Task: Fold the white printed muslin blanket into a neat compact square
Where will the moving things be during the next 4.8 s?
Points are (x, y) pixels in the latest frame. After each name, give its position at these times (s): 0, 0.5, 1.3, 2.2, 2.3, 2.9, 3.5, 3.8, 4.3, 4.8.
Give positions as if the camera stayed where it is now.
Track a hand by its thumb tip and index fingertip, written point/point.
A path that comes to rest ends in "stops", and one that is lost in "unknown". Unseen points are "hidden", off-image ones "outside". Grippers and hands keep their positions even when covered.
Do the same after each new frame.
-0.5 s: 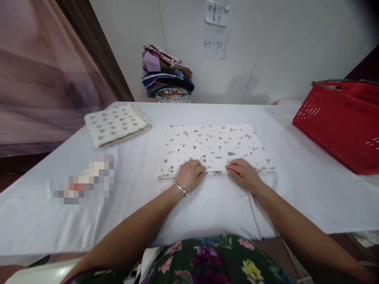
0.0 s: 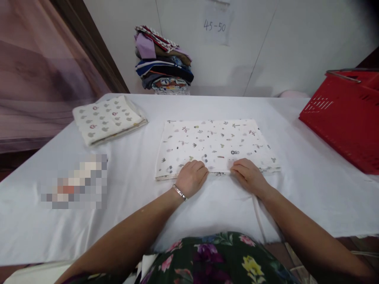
white muslin blanket with small mixed prints: (214, 144) (215, 143) (215, 145) (209, 147) (208, 146) (208, 146) stops
right hand: (234, 171)/(231, 171) (233, 173)/(229, 170) (234, 174)/(228, 170) (258, 169)/(254, 167) (257, 169)/(252, 166) (260, 171)/(254, 169) (278, 167)/(271, 161) (279, 167)/(273, 162) (277, 165)/(270, 162) (279, 170)/(275, 170)

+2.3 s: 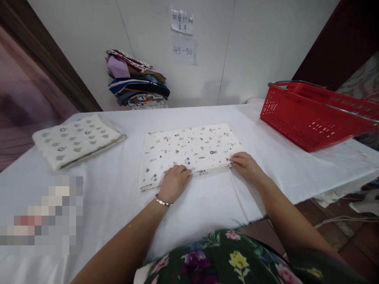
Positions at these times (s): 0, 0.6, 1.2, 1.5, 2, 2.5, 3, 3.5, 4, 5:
right hand: (233, 163)/(229, 162) (235, 164)/(231, 164) (249, 159)/(243, 155) (250, 158)/(245, 155) (248, 157)/(243, 156) (251, 161)/(248, 162) (247, 160)/(242, 160) (250, 159)/(245, 160) (250, 158)/(246, 155) (248, 158)/(243, 156)

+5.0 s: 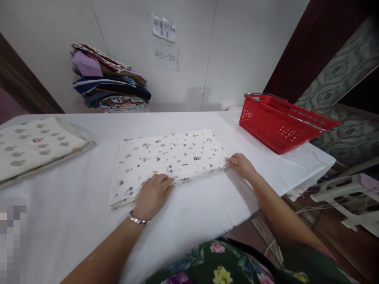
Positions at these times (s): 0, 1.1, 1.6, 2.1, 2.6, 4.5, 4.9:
white muslin blanket with small mixed prints: (168, 159) (170, 159) (173, 159) (177, 160) (179, 161) (161, 82) (170, 141)
left hand: (171, 185)/(173, 182) (171, 186)/(174, 182) (169, 189)/(173, 186) (164, 192)/(169, 190) (156, 191)/(161, 187) (53, 41)/(63, 38) (112, 176)/(126, 170)
right hand: (230, 163)/(226, 161) (230, 160)/(231, 164) (227, 162)/(230, 165) (225, 162)/(232, 163) (228, 162)/(230, 162) (221, 75)/(217, 74) (217, 144)/(216, 144)

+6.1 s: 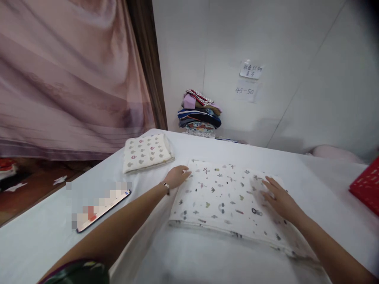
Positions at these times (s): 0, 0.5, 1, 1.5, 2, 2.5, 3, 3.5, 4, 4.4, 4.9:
left hand: (190, 172)/(188, 170) (195, 158)/(192, 158) (209, 167)/(205, 158) unknown
right hand: (264, 192)/(263, 183) (262, 186)/(265, 177) (243, 178)/(246, 169) (232, 174)/(235, 165) (262, 177)/(265, 171) (287, 178)/(284, 180) (277, 174)/(278, 177) (279, 174)/(277, 175) (268, 181)/(270, 175) (262, 201)/(262, 189) (266, 205)/(264, 193)

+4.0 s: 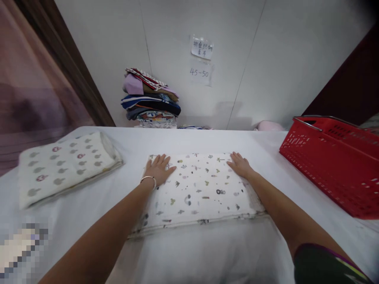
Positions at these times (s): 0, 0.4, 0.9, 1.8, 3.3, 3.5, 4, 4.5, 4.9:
white muslin blanket with small mixed prints: (196, 187) (196, 187) (196, 187) (193, 209) (194, 199) (194, 198) (199, 198) stops
left hand: (174, 167)/(169, 157) (164, 165)/(163, 158) (152, 185)/(154, 178) (134, 229)/(128, 237) (141, 235)/(147, 230) (142, 237)/(146, 230) (144, 234)/(150, 227) (143, 232)/(148, 229) (143, 234)/(149, 230)
right hand: (228, 162)/(229, 155) (225, 182)/(224, 171) (228, 185)/(226, 174) (163, 234)/(163, 227) (174, 234)/(168, 236) (198, 226)/(192, 225) (199, 224)/(195, 223) (200, 225)/(197, 226) (212, 218)/(209, 220)

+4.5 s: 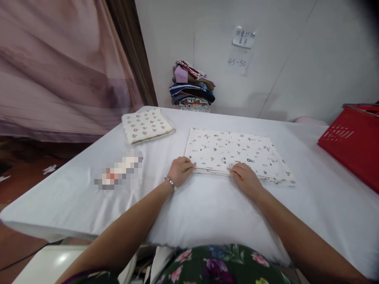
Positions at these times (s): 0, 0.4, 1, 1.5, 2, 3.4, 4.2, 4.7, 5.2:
white muslin blanket with small mixed prints: (235, 153) (234, 153) (232, 152) (232, 151) (233, 153) (233, 152) (222, 150) stops
left hand: (194, 168)/(196, 168) (193, 169)/(196, 169) (194, 168)/(196, 168) (194, 167)/(195, 168) (198, 169)/(199, 167) (216, 173)/(215, 172) stops
right hand: (233, 171)/(230, 174) (243, 169)/(239, 172) (244, 172)/(241, 173) (246, 174)/(243, 177) (241, 173)/(237, 172) (236, 174)/(233, 174) (268, 172)/(264, 172) (294, 176)/(296, 184) (289, 174)/(295, 183)

